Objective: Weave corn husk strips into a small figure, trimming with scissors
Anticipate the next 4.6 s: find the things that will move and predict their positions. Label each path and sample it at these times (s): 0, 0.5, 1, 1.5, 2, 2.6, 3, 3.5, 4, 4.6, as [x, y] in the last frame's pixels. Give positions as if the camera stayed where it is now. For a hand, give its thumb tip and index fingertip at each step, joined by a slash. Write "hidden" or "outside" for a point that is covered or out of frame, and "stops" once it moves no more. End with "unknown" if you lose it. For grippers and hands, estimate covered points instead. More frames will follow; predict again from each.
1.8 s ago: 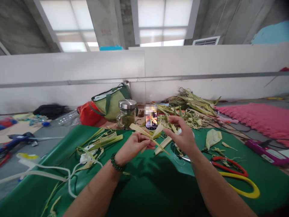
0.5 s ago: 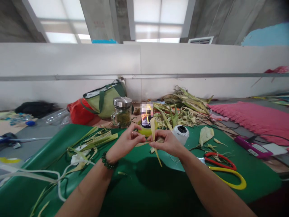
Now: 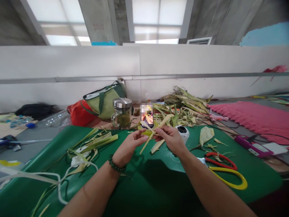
crossed pale corn husk strips: [152, 134] [150, 139] [151, 145] [149, 143] [145, 140] [149, 141] [147, 138] [145, 138] [145, 138] [149, 139]
left hand: [152, 137]/[151, 130] [157, 141]/[154, 144] [159, 147]/[153, 155] [157, 143]/[153, 148] [154, 139]/[147, 146] [154, 142]/[151, 149] [152, 135]/[152, 145] [153, 139]/[153, 140] [149, 137]/[151, 138] [154, 143]/[156, 144]
right hand: [154, 129]/[154, 135] [150, 136]/[154, 138] [155, 133]/[157, 135] [161, 124]/[163, 127] [149, 144]/[156, 151] [151, 139]/[152, 137] [150, 139]/[148, 140] [151, 138]/[146, 142] [145, 150]/[138, 152] [147, 140]/[151, 143]

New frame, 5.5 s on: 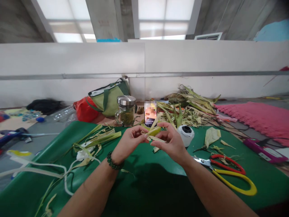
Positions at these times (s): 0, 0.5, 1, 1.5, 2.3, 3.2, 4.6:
left hand: [152, 135]/[150, 134] [153, 141]/[155, 140] [155, 144]/[153, 139] [156, 145]/[153, 141] [152, 138]/[146, 136] [149, 140]/[148, 140] [150, 139]/[150, 140]
right hand: [151, 140]/[156, 127] [154, 137]/[151, 133] [153, 139]/[151, 133] [153, 138]/[152, 130] [155, 137]/[154, 137] [154, 140]/[158, 148] [154, 137]/[155, 139]

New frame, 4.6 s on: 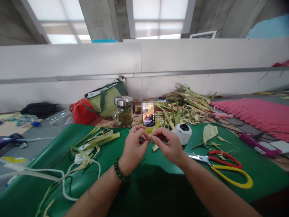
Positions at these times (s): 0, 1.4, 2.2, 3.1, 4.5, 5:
crossed pale corn husk strips: [149, 137] [154, 141] [155, 139] [153, 142] [154, 141] [155, 138]
left hand: [149, 139]/[148, 140] [157, 146]/[154, 142] [163, 148]/[160, 128] [160, 144]/[156, 148] [157, 144]/[151, 136] [155, 143]/[151, 123]
right hand: [152, 137]/[153, 139] [154, 133]/[156, 139] [162, 123]/[164, 130] [157, 129]/[161, 137] [152, 150]/[152, 141] [154, 142]/[156, 137]

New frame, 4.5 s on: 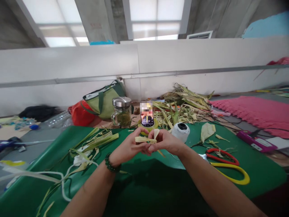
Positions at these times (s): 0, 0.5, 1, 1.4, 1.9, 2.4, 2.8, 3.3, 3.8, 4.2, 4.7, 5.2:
crossed pale corn husk strips: [151, 140] [152, 138] [148, 135] [146, 137] [148, 142] [155, 141] [156, 141] [149, 136] [146, 137] [148, 138] [148, 136] [153, 140]
left hand: [155, 143]/[148, 136] [152, 142]/[149, 122] [149, 134]/[153, 132] [152, 139]/[154, 139] [154, 149]/[155, 154] [162, 150]/[160, 155] [162, 148]/[166, 151] [154, 134]/[156, 140] [151, 134]/[149, 142] [154, 136]/[154, 138] [152, 134]/[154, 137] [155, 144]/[149, 136]
right hand: [149, 150]/[150, 141] [151, 141]/[154, 137] [148, 131]/[147, 135] [147, 136]/[149, 140] [146, 142]/[149, 143] [151, 137]/[157, 144] [151, 132]/[157, 138] [156, 125]/[158, 131] [149, 141]/[153, 144] [149, 135]/[154, 139] [153, 130]/[157, 136] [152, 145]/[152, 144]

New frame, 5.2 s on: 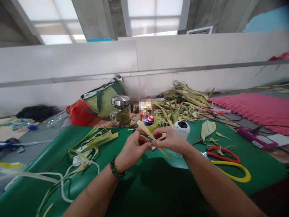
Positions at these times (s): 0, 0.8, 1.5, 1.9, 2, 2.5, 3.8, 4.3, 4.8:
crossed pale corn husk strips: [154, 139] [154, 143] [148, 141] [147, 144] [148, 143] [147, 148] [142, 136] [140, 136] [142, 132]
left hand: [155, 143]/[149, 135] [156, 148]/[148, 139] [155, 143]/[155, 146] [151, 144]/[153, 147] [151, 141]/[152, 147] [153, 149]/[155, 154] [148, 133]/[149, 140] [146, 132]/[145, 138] [147, 131]/[147, 128]
right hand: [152, 144]/[152, 143] [154, 147]/[156, 149] [149, 140]/[152, 138] [151, 137]/[155, 137] [151, 136]/[154, 138] [151, 151]/[165, 156] [146, 142]/[156, 151] [147, 140]/[155, 149] [140, 142]/[146, 152]

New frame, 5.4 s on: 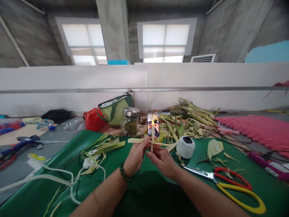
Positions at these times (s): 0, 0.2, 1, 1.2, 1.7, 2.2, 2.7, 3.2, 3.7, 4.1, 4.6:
crossed pale corn husk strips: [152, 142] [149, 141] [154, 148] [154, 147] [153, 143] [153, 146] [156, 151] [158, 153] [156, 150] [155, 147] [151, 148]
left hand: [150, 135]/[157, 140] [148, 133]/[154, 141] [157, 152]/[155, 155] [158, 153]/[157, 152] [157, 139]/[151, 151] [156, 149]/[153, 146] [155, 153]/[153, 150] [155, 154]/[154, 152] [156, 151]/[158, 150] [152, 154]/[159, 151] [155, 152]/[157, 153]
right hand: [147, 153]/[152, 163] [153, 152]/[160, 160] [155, 141]/[164, 150] [156, 140]/[163, 150] [151, 149]/[159, 158] [155, 150]/[156, 147] [152, 157]/[156, 157] [159, 157]/[155, 158] [154, 156]/[156, 151] [155, 148]/[160, 147] [155, 152]/[155, 155]

